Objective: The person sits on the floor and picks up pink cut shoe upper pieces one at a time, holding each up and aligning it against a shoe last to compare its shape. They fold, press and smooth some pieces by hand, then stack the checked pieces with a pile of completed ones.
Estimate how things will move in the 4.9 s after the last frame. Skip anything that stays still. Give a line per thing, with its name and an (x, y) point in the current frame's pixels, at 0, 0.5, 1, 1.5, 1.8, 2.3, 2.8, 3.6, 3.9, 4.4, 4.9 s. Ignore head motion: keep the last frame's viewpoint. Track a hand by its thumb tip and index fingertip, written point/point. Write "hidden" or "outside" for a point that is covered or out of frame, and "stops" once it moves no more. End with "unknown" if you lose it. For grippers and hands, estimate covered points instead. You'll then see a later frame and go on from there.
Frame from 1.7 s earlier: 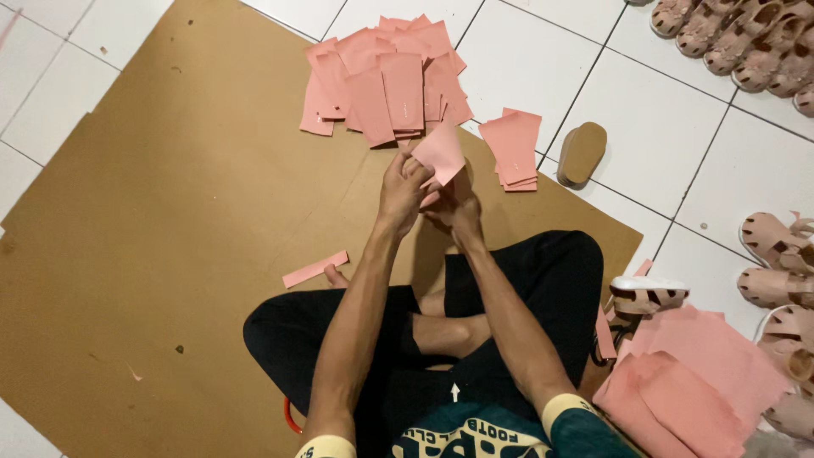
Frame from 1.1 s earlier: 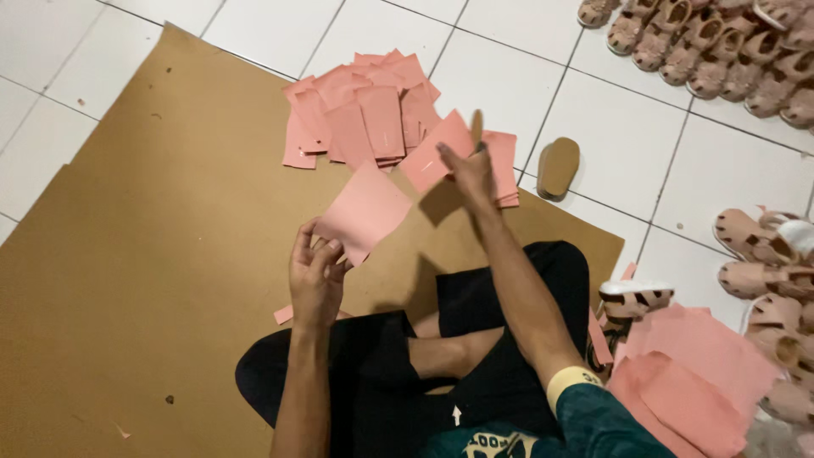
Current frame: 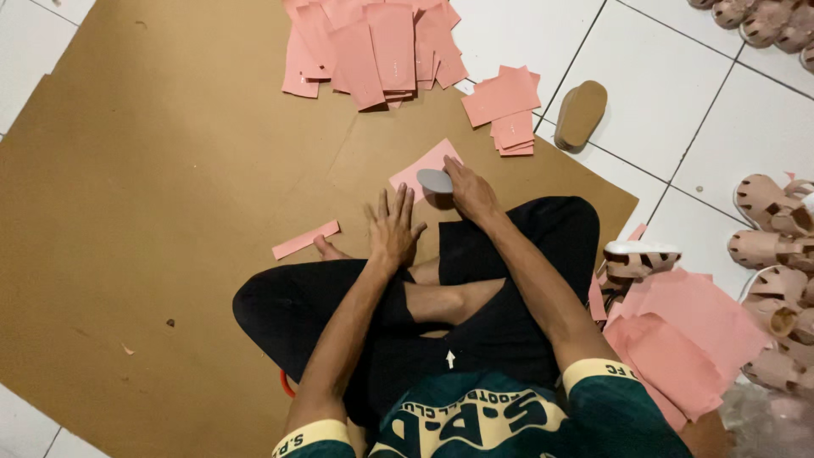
brown and gray insole: (435, 181) (465, 146) (494, 148) (497, 186) (504, 205) (491, 188) (517, 191) (456, 161) (429, 158) (422, 160) (421, 160)
left hand: (431, 223)/(411, 184) (430, 219)/(409, 179) (417, 189)/(396, 169) (434, 164)/(419, 143) (491, 226)/(491, 198) (490, 207)/(477, 186) (408, 178)/(395, 142) (387, 178)/(382, 159) (390, 202)/(395, 171) stops
right hand: (455, 178)/(443, 148) (447, 159)/(481, 137) (497, 127)/(470, 138) (482, 194)/(490, 194) (511, 196)/(523, 158) (529, 197)/(517, 191) (540, 188)/(530, 186) (463, 153)/(468, 146) (433, 149)/(444, 144) (427, 152)/(437, 148) (427, 153)/(438, 150)

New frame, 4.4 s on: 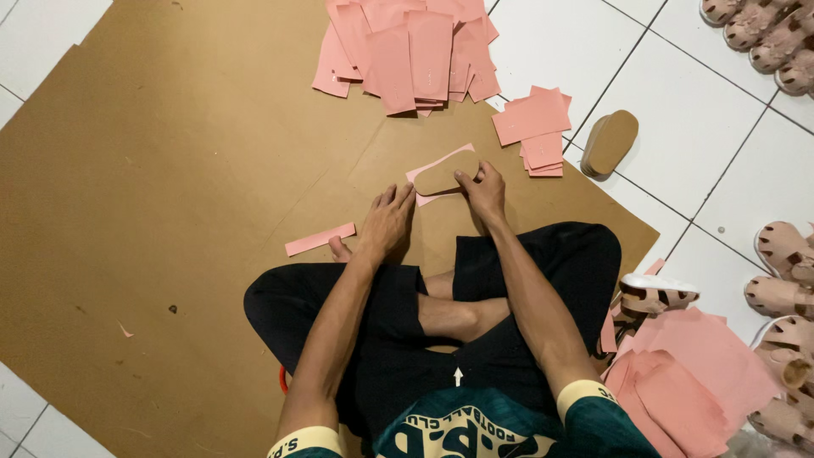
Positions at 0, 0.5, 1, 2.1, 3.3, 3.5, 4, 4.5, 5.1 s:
pink cut sheet piece: (436, 165) (436, 165) (436, 165) (436, 165) (436, 165) (436, 165) (436, 165) (440, 165) (455, 106)
brown and gray insole: (446, 173) (446, 173) (445, 172) (445, 172) (445, 174) (446, 174) (446, 175) (446, 175) (466, 135)
left hand: (407, 209)/(417, 182) (408, 210)/(418, 182) (406, 205)/(414, 184) (410, 211)/(417, 184) (408, 217)/(418, 186) (409, 213)/(418, 186) (408, 215)/(417, 188) (414, 213)/(416, 183) (438, 174)/(443, 162)
right hand: (453, 166)/(463, 162) (453, 167)/(464, 165) (452, 166)/(462, 162) (451, 167)/(460, 161) (466, 166)/(478, 157) (471, 165)/(484, 160) (466, 169)/(481, 169) (463, 167)/(485, 149) (477, 163)/(474, 155)

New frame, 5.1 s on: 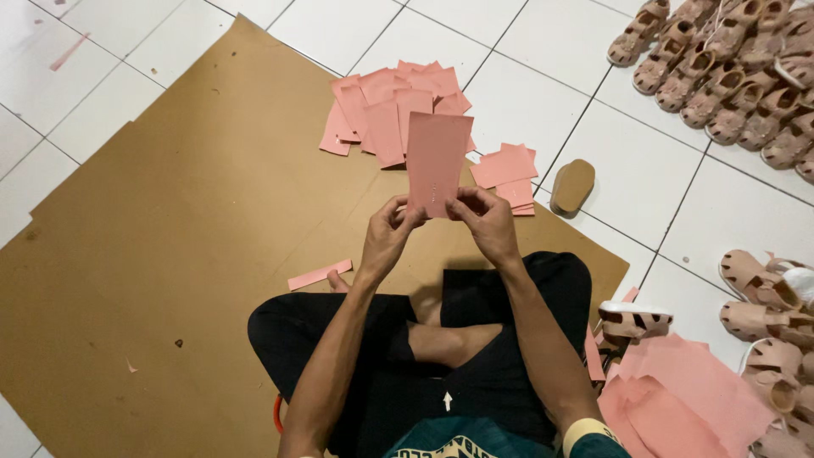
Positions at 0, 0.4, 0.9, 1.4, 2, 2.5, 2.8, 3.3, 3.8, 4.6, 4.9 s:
pink cut sheet piece: (438, 163) (451, 125) (458, 140) (419, 158) (433, 107) (433, 108) (435, 108) (441, 107) (453, 101) (390, 141) (429, 192)
brown and gray insole: (441, 179) (451, 128) (458, 144) (414, 106) hidden hidden hidden hidden (453, 106) hidden hidden
left hand: (418, 209)/(424, 201) (389, 180)/(414, 172) (417, 198)/(422, 184) (391, 183)/(395, 166) (404, 181)/(407, 166) (405, 181)/(408, 164) (408, 181)/(411, 163) (414, 181)/(417, 165) (367, 181)/(392, 144) (355, 176)/(344, 155) (426, 196)/(423, 177)
right hand: (452, 201)/(450, 196) (467, 176)/(462, 169) (489, 142)/(514, 99) (453, 158)/(458, 127) (479, 54)/(481, 39) (478, 52)/(480, 41) (480, 48)/(480, 40) (482, 46)/(487, 36) (495, 31)/(516, 19) (448, 139)/(443, 113) (462, 127)/(448, 124)

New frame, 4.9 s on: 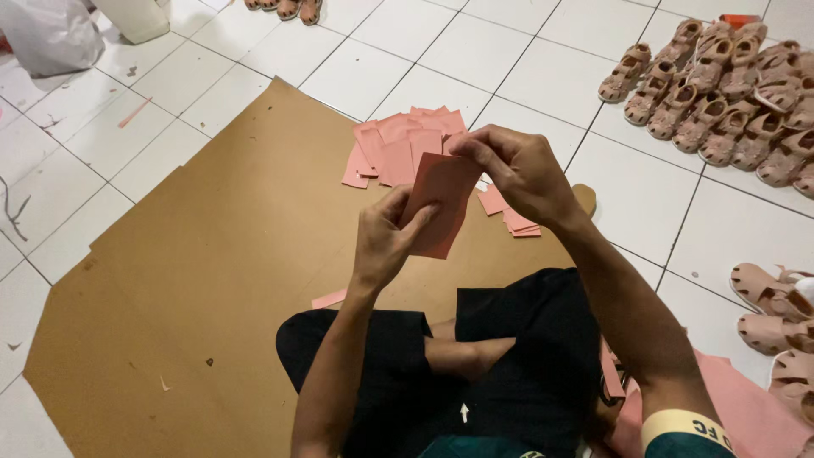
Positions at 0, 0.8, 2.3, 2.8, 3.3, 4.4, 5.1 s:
pink cut sheet piece: (440, 205) (444, 210) (439, 223) (426, 187) (444, 138) (456, 193) (455, 233)
left hand: (437, 209)/(434, 195) (443, 214)/(442, 197) (434, 201)/(431, 193) (434, 227)/(416, 208) (427, 198)/(431, 182) (428, 213)/(428, 211) (450, 289)/(450, 260)
right hand: (464, 147)/(453, 147) (465, 159)/(464, 155) (464, 193)/(461, 186) (470, 210)/(468, 208) (459, 192)/(456, 181) (492, 216)/(483, 213) (425, 264)/(443, 235)

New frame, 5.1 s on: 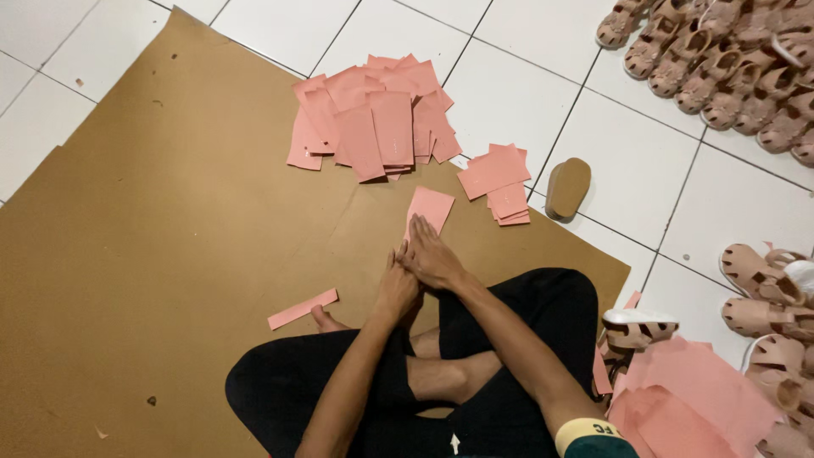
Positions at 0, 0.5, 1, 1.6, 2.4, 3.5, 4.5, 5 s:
pink cut sheet piece: (429, 214) (427, 232) (408, 228) (407, 222) (406, 227) (409, 229) (409, 184) (426, 174)
brown and gray insole: hidden hidden hidden hidden hidden hidden (411, 185) (427, 179)
left hand: (426, 277)/(423, 244) (427, 239)/(428, 216) (409, 269)/(394, 240) (415, 284)/(402, 249) (423, 282)/(404, 246) (428, 280)/(412, 241) (400, 239)/(403, 228) (394, 248)/(398, 221)
right hand: (396, 254)/(414, 216) (492, 209)/(473, 195) (398, 276)/(411, 234) (383, 237)/(399, 192) (385, 241)/(402, 199) (423, 219)/(433, 194) (452, 233)/(438, 226) (456, 232)/(446, 227)

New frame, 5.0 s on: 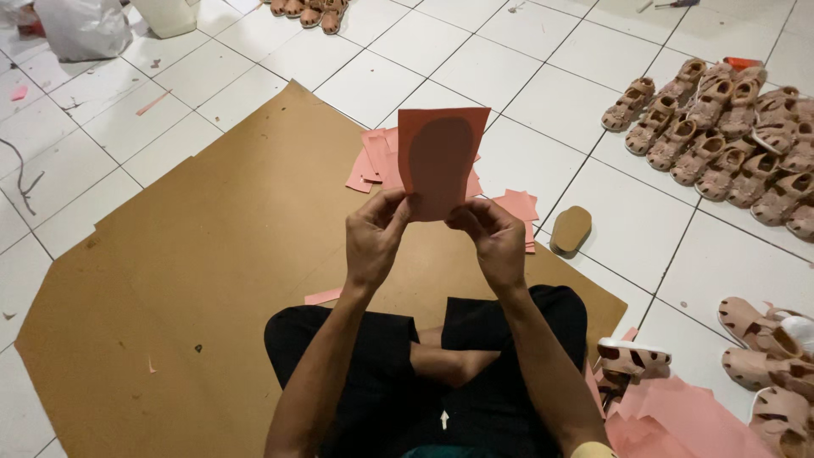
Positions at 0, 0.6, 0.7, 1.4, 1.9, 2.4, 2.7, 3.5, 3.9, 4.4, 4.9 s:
pink cut sheet piece: (440, 162) (443, 155) (450, 145) (440, 169) (436, 244) (428, 263) (428, 262) (425, 273) (421, 178) stops
pink cut sheet piece: (515, 205) (515, 205) (515, 205) (515, 205) (515, 205) (515, 205) (515, 205) (515, 205) (515, 205) (515, 205) (486, 198)
brown and gray insole: (440, 165) (442, 158) (450, 149) hidden hidden hidden hidden hidden hidden hidden hidden
left hand: (412, 200)/(418, 189) (395, 195)/(412, 187) (403, 205)/(421, 198) (401, 206)/(423, 209) (415, 248)/(405, 241) (439, 331)/(442, 301) (445, 345)/(434, 305) (446, 321)/(448, 318) (444, 318)/(445, 316) (488, 241)/(484, 228) (475, 196)/(481, 201)
right hand: (459, 212)/(452, 209) (459, 204)/(455, 200) (463, 202)/(459, 199) (457, 221)/(455, 217) (457, 264)/(468, 254) (407, 309)/(415, 277) (407, 290)/(412, 257) (431, 280)/(444, 270) (446, 206)/(461, 203) (498, 261)/(514, 236) (494, 237)/(492, 246)

